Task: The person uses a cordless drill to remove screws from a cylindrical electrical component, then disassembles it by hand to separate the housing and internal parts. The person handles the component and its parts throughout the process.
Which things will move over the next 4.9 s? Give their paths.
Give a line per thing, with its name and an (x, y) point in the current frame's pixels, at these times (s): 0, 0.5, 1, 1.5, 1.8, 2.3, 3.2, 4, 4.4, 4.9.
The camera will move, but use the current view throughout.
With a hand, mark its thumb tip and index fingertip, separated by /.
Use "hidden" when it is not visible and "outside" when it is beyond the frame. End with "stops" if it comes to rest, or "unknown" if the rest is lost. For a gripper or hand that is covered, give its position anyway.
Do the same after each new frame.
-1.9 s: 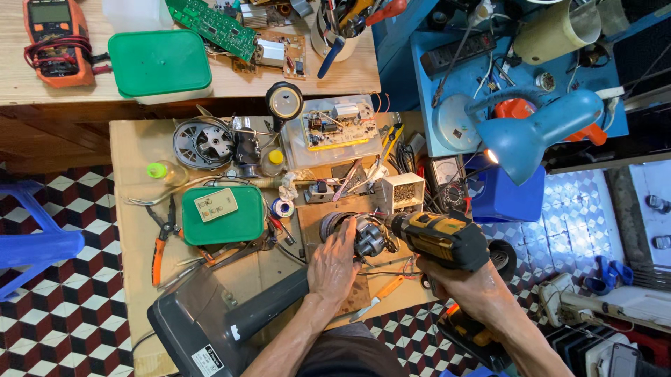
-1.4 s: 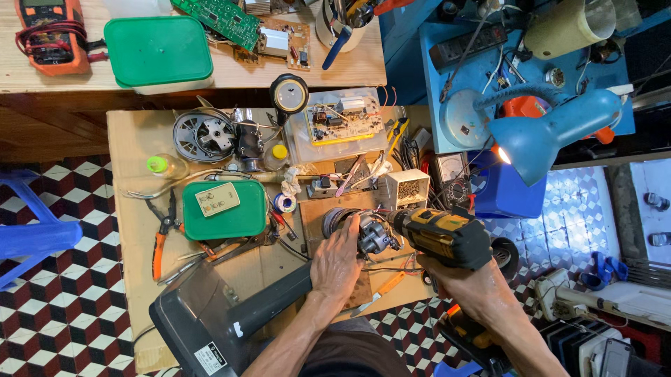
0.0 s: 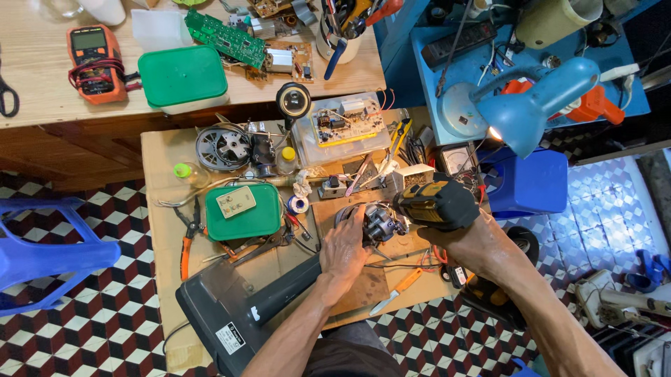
yellow and black cordless drill: (438, 204) (443, 201) (446, 206) (466, 230) (448, 249) (424, 245) (415, 244) (409, 228) (415, 219) (411, 220)
left hand: (370, 249)/(360, 205) (371, 248)/(360, 203) (371, 248)/(361, 204) (375, 251)/(358, 198) (370, 254)/(349, 213) (367, 257)/(354, 217) (365, 250)/(354, 217) (364, 248)/(353, 215) stops
right hand: (419, 230)/(420, 213) (423, 229)/(428, 210) (422, 228)/(426, 214) (435, 253)/(445, 247) (416, 275)/(426, 255) (400, 272)/(405, 243) (386, 266)/(396, 245) (399, 251)/(396, 231) (402, 249)/(408, 236) (395, 255)/(403, 242)

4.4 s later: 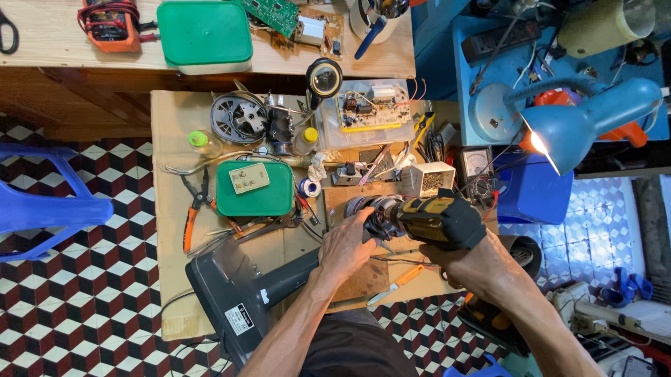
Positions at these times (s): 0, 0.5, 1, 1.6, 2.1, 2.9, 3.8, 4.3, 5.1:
yellow and black cordless drill: (440, 221) (437, 222) (439, 223) (433, 210) (430, 217) (522, 305) (503, 263) (493, 259) (458, 264)
cylindrical fan motor on a dark gray stand: (381, 216) (379, 213) (382, 212) (380, 211) (380, 213) (395, 226) (403, 222) (401, 221) (392, 222)
left hand: (375, 241)/(370, 206) (381, 242)/(365, 204) (379, 242)/(370, 207) (382, 240)/(370, 206) (380, 240)/(371, 203) (399, 260)/(382, 196) (410, 244)/(399, 199) (408, 244)/(398, 198) (400, 241)/(387, 198)
right hand: (423, 250)/(429, 237) (415, 255)/(424, 242) (417, 248)/(419, 234) (413, 237)/(419, 226) (404, 241)/(407, 227) (490, 315)/(493, 304) (494, 287)/(484, 267) (482, 283)/(476, 271) (468, 282)/(458, 238)

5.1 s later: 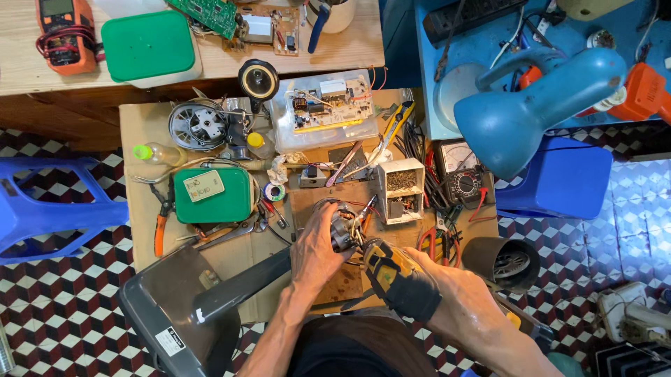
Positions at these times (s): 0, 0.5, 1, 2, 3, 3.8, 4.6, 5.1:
yellow and black cordless drill: (399, 280) (391, 297) (388, 299) (381, 302) (395, 289) (401, 276) (422, 282) (410, 354)
left hand: (355, 249)/(335, 204) (349, 250)/(331, 204) (352, 252)/(331, 205) (351, 255)/(330, 207) (349, 253)/(328, 207) (341, 252)/(331, 199) (321, 246)/(326, 194) (328, 253)/(331, 200)
right hand: (407, 300)/(403, 249) (393, 322)/(401, 255) (390, 320)/(402, 261) (384, 325)/(397, 258) (390, 313)/(402, 249) (376, 301)/(385, 276) (384, 311)/(400, 287) (373, 375)/(388, 350)

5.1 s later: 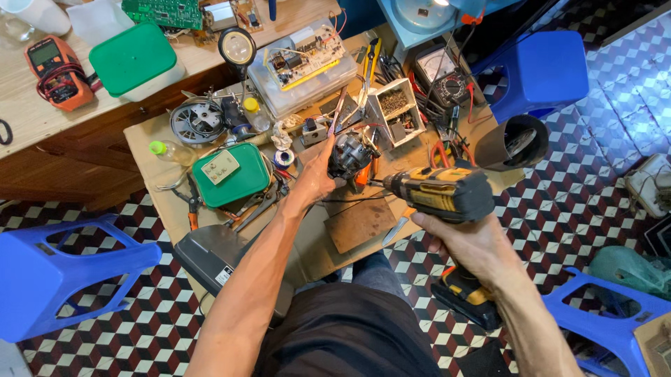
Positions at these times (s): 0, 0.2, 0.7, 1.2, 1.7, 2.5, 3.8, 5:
yellow and black cordless drill: (442, 194) (422, 197) (410, 198) (406, 196) (388, 182) (390, 178) (387, 182) (384, 178)
left hand: (346, 180)/(333, 124) (343, 175)/(334, 122) (331, 179)/(329, 128) (337, 178)/(328, 128) (330, 179)/(330, 136) (334, 180)/(331, 136) (339, 179)/(331, 135) (331, 177)/(326, 131)
right hand: (417, 221)/(424, 207) (396, 221)/(402, 215) (385, 220)/(395, 214) (384, 220)/(397, 210) (380, 207)/(385, 179) (373, 208)/(377, 180) (407, 195)/(369, 151) (381, 201)/(375, 149)

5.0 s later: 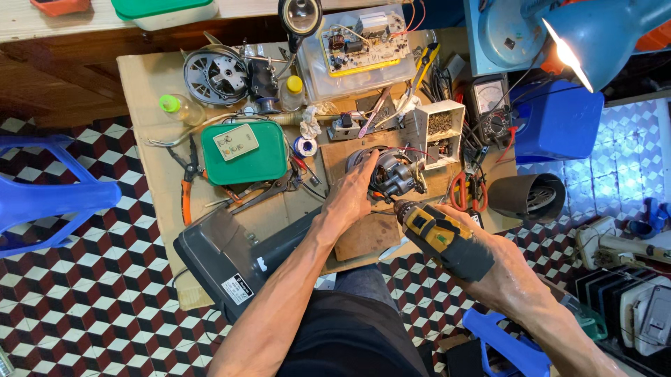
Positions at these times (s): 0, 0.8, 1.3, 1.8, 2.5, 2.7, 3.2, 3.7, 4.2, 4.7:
yellow and black cordless drill: (445, 240) (447, 236) (448, 237) (447, 234) (453, 239) (456, 242) (461, 246) (539, 290) (466, 207) (453, 213)
left hand: (364, 197)/(375, 148) (365, 193)/(374, 145) (358, 189)/(374, 144) (355, 187)/(370, 144) (355, 187)/(371, 143) (356, 186)/(372, 143) (366, 174)/(375, 146) (358, 189)/(370, 142) (383, 195)/(372, 153) (379, 197)/(378, 153)
right hand: (436, 265)/(441, 203) (435, 258)/(442, 224) (433, 262)/(445, 232) (436, 262)/(446, 249) (436, 264)/(444, 247) (436, 267)/(442, 241) (443, 272)/(448, 239) (500, 319)/(504, 287) (429, 237)/(439, 209) (413, 234)/(427, 214)

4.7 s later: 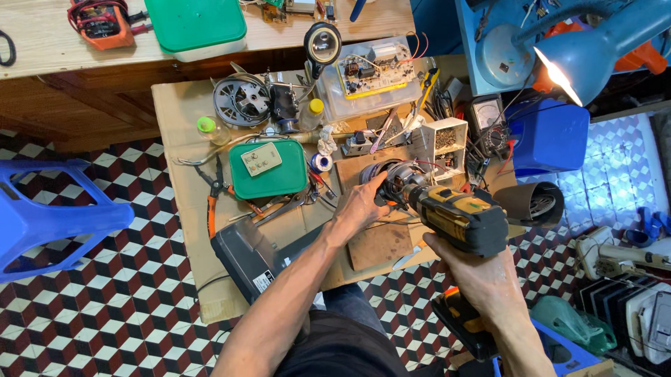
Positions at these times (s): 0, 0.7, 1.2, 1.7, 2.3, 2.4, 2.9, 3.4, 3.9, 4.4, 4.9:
yellow and black cordless drill: (461, 219) (459, 219) (457, 226) (456, 226) (462, 230) (461, 229) (464, 228) (461, 223) (456, 207) stops
right hand: (428, 239)/(437, 222) (426, 237)/(436, 230) (423, 243)/(432, 242) (422, 243)/(433, 239) (424, 245)/(435, 244) (425, 244)/(435, 244) (426, 241)/(433, 243) (422, 238)/(430, 239) (434, 231)/(445, 210) (426, 229)/(435, 211) (471, 228)/(443, 174)

